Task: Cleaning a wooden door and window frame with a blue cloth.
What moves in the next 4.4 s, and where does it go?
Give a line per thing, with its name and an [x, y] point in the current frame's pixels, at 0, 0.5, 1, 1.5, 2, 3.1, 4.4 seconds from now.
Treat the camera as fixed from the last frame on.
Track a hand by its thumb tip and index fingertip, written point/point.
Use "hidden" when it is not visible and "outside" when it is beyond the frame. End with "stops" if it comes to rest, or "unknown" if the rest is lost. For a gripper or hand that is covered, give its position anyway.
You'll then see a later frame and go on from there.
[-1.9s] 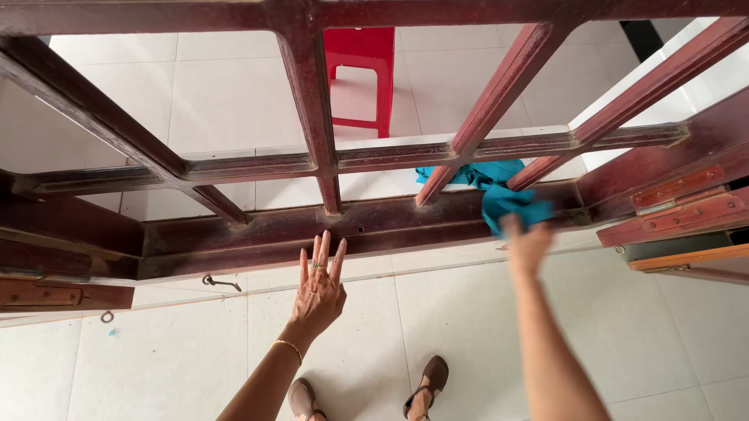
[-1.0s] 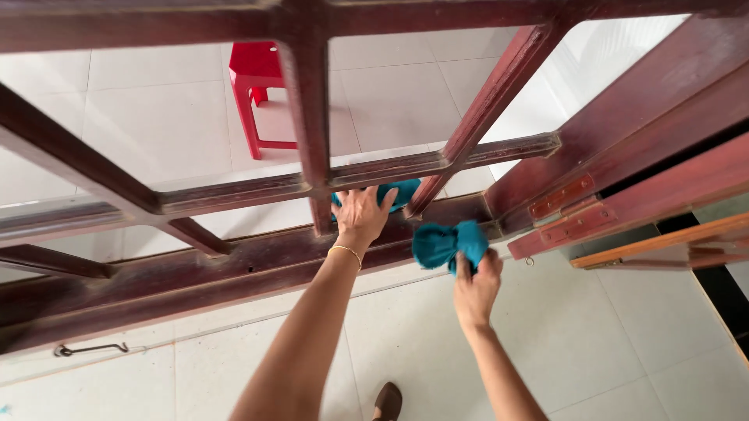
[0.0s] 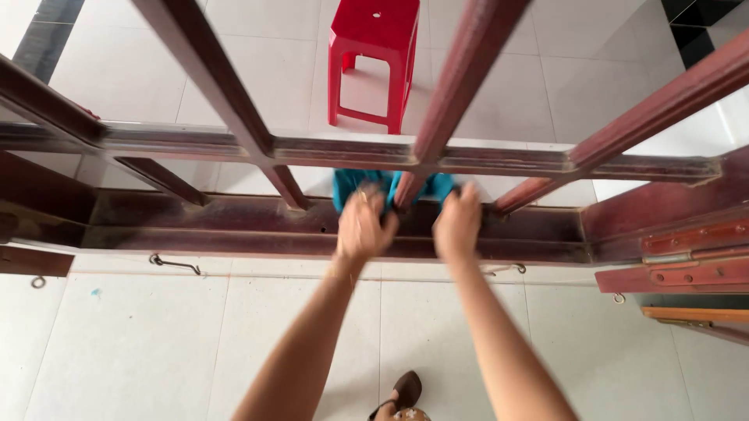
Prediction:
blue cloth: [435, 187] [389, 209] [394, 225] [279, 196] [177, 188] [296, 59] [288, 267]
blue cloth: [360, 189] [295, 216] [205, 280] [171, 306] [176, 298] [165, 109] [230, 297]
left hand: [390, 212]/[381, 194] [269, 239]/[272, 215] [172, 313]/[175, 273] [122, 339]/[132, 301] [135, 336]/[138, 297] [160, 113]/[131, 95] [213, 306]/[212, 287]
right hand: [447, 205]/[447, 193] [402, 225]/[404, 206] [384, 239]/[385, 225] [288, 208]/[292, 199] [197, 213]/[207, 211] [287, 70]/[305, 53] [303, 290]/[296, 271]

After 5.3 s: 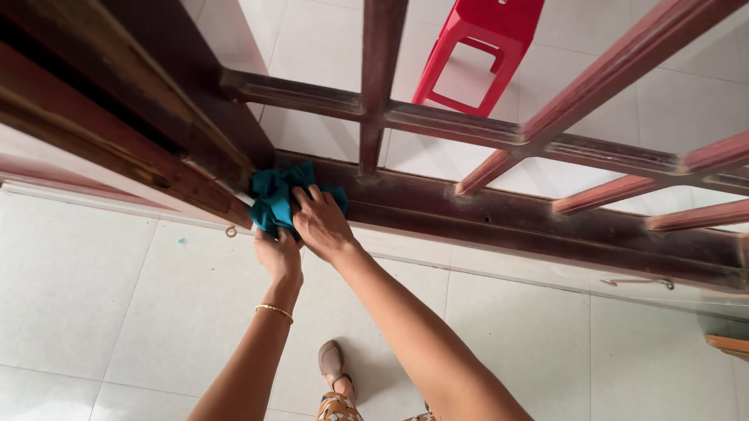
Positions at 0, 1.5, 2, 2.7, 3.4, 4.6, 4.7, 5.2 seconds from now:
blue cloth: [300, 187] [589, 256] [677, 277] [628, 312] [702, 267] [492, 243] [525, 245] [537, 243]
blue cloth: [270, 208] [559, 248] [661, 286] [618, 317] [688, 271] [483, 247] [518, 250] [529, 247]
left hand: [283, 221]/[282, 216] [559, 271]/[557, 261] [552, 276]/[570, 246] [538, 278]/[561, 232] [543, 286]/[564, 233] [413, 216]/[415, 194] [412, 219]/[416, 193] [425, 227]/[438, 195]
right hand: [301, 221]/[298, 212] [580, 276]/[582, 269] [680, 282]/[678, 280] [651, 312]/[645, 297] [687, 283]/[699, 272] [511, 255]/[526, 231] [534, 272]/[546, 248] [565, 242]/[538, 239]

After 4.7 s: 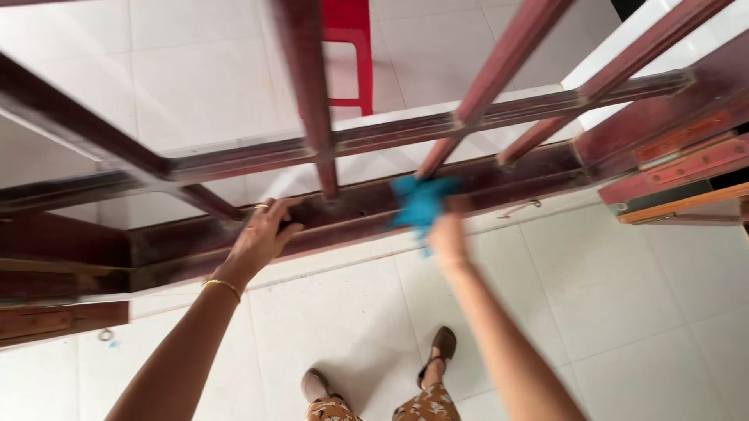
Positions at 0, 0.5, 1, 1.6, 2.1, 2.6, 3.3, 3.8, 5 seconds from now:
blue cloth: [421, 203] [417, 204] [426, 205] [444, 196] [372, 210] [314, 232] [188, 264] [164, 275] [254, 353]
blue cloth: [417, 210] [411, 210] [421, 211] [435, 205] [364, 219] [307, 240] hidden hidden hidden
left hand: [301, 226]/[295, 200] [315, 229]/[316, 193] [312, 235]/[314, 197] [279, 224]/[282, 197] [179, 265]/[176, 241] [238, 269]/[222, 231] [240, 289]/[241, 263] [216, 275]/[206, 249] [197, 275]/[183, 247]
right hand: [437, 224]/[439, 199] [437, 194]/[417, 199] [429, 206]/[431, 197] [431, 189]/[417, 189] [345, 219]/[351, 214] [312, 233]/[298, 230] [263, 281]/[244, 258] [241, 270]/[226, 245] [267, 343]/[263, 323]

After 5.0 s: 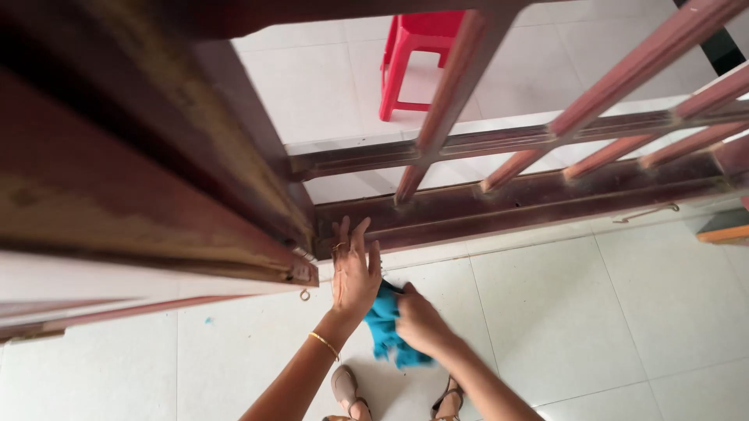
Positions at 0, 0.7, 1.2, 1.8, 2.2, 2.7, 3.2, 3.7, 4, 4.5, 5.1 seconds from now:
blue cloth: [392, 325] [371, 106] [428, 172] [450, 171] [435, 256] [405, 270] [379, 181] [440, 260] [472, 181] [443, 197] [524, 194]
blue cloth: hidden hidden hidden hidden [424, 280] [404, 280] [411, 275] [418, 270] [360, 194] [360, 197] [482, 303]
left hand: [374, 244]/[364, 218] [358, 211]/[337, 176] [365, 215]/[345, 177] [369, 227]/[360, 188] [400, 236]/[403, 227] [401, 264]/[400, 260] [372, 201]/[370, 187] [425, 255]/[424, 255] [368, 197]/[337, 191] [354, 222]/[354, 194] [483, 301]/[496, 297]
right hand: [405, 317]/[397, 299] [389, 106]/[381, 102] [430, 190]/[413, 170] [442, 157]/[443, 142] [446, 250]/[436, 234] [420, 298]/[411, 275] [479, 258]/[471, 251] [437, 263]/[430, 241] [470, 193]/[476, 190] [441, 209]/[448, 201] [531, 203]/[535, 197]

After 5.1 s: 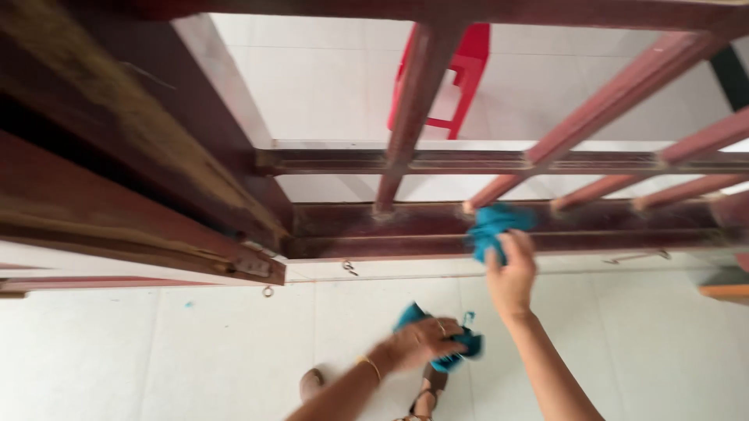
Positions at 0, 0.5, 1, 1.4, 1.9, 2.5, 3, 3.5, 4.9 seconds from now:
blue cloth: [496, 229] [519, 234] [540, 239] [496, 286] [667, 238] [733, 246] outside outside outside
blue cloth: [442, 337] [336, 232] [368, 256] [440, 258] [576, 232] [635, 236] [743, 194] [710, 105] [716, 103]
left hand: [444, 335]/[456, 333] [338, 252]/[344, 217] [357, 260]/[366, 240] [441, 240]/[431, 234] [557, 187]/[571, 200] [645, 189]/[636, 193] [743, 166]/outside outside/[701, 86] [748, 81]/[697, 92]
right hand: [503, 240]/[507, 234] [318, 250]/[324, 226] [557, 257]/[565, 245] [504, 285]/[497, 266] [707, 241]/[696, 228] [743, 243]/[732, 224] outside outside outside

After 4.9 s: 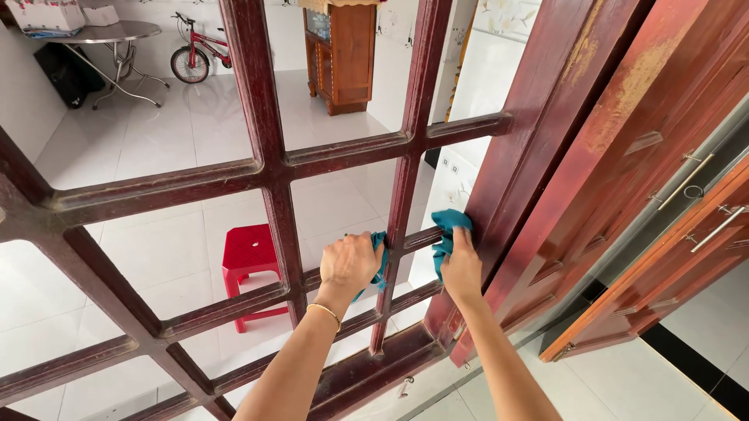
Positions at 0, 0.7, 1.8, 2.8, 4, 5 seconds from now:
blue cloth: [449, 235] [454, 238] [456, 316] [455, 313] [429, 329] [480, 320]
blue cloth: [376, 260] [377, 259] [378, 253] [371, 374] [367, 351] hidden
left hand: [382, 245]/[365, 256] [381, 244]/[364, 254] [382, 241]/[364, 247] [377, 354]/[374, 342] [414, 304]/[419, 311] [498, 269]/[471, 265]
right hand: [456, 254]/[457, 227] [459, 255]/[460, 223] [469, 316]/[466, 305] [465, 312]/[461, 309] [454, 310]/[431, 310] [483, 220]/[462, 226]

